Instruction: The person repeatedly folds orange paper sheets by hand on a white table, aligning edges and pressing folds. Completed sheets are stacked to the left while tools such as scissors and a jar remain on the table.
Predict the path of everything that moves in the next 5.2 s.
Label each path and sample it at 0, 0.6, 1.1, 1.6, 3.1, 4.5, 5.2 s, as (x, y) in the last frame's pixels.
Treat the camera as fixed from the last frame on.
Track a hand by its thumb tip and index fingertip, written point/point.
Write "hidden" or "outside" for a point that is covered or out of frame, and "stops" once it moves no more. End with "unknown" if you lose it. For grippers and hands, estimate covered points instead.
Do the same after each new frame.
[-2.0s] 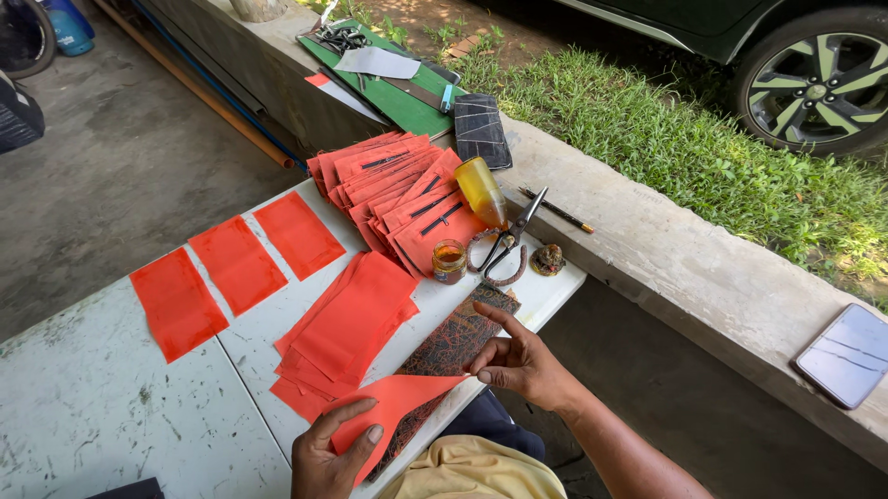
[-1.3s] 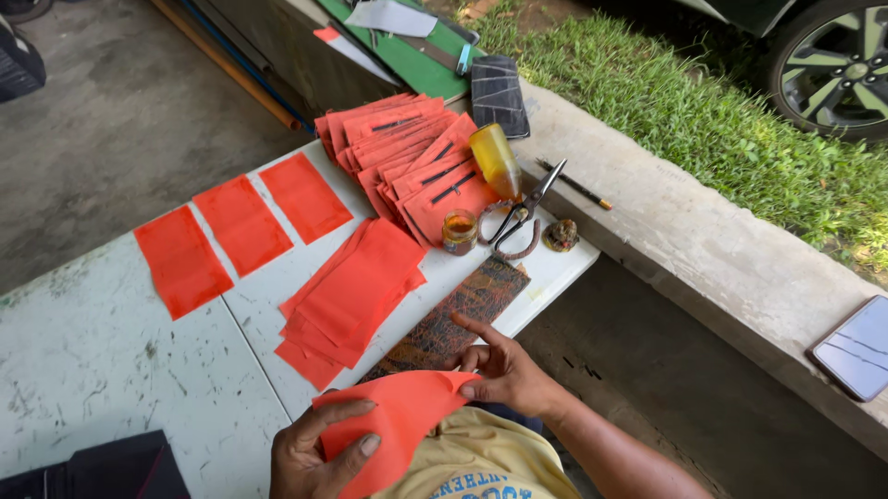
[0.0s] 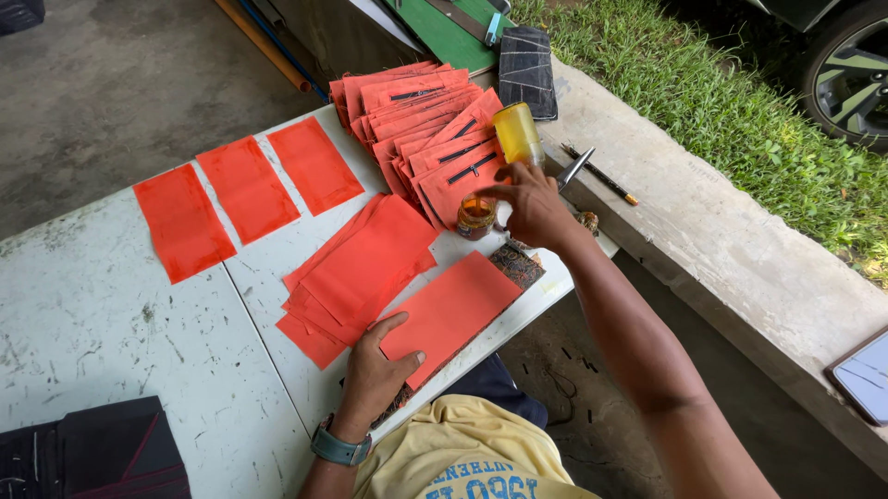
left hand: (420, 354)/(404, 314) (415, 364)/(397, 319) (418, 372)/(398, 325) (404, 362)/(386, 320) (411, 414)/(381, 324) (408, 411)/(373, 329) (406, 408)/(374, 329)
right hand: (511, 223)/(479, 196) (545, 264)/(524, 201) (536, 363)/(519, 293) (481, 433)/(435, 359) (499, 389)/(466, 313) (502, 223)/(492, 208) (529, 348)/(510, 303)

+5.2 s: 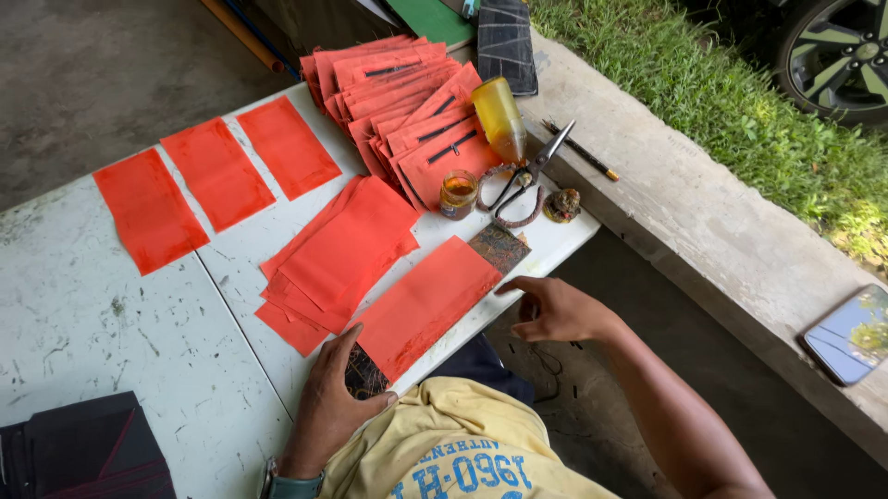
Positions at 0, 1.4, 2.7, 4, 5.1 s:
orange rectangular sheet: (425, 306) (444, 305) (444, 303) (396, 275) (398, 280)
left hand: (393, 395)/(358, 318) (470, 253)/(456, 245) (410, 242)/(385, 229) (352, 231)/(322, 231) (356, 239)/(325, 214)
right hand: (515, 331)/(495, 287) (530, 301)/(511, 262) (514, 196)/(470, 186) (510, 375)/(458, 316) (491, 361)/(450, 317)

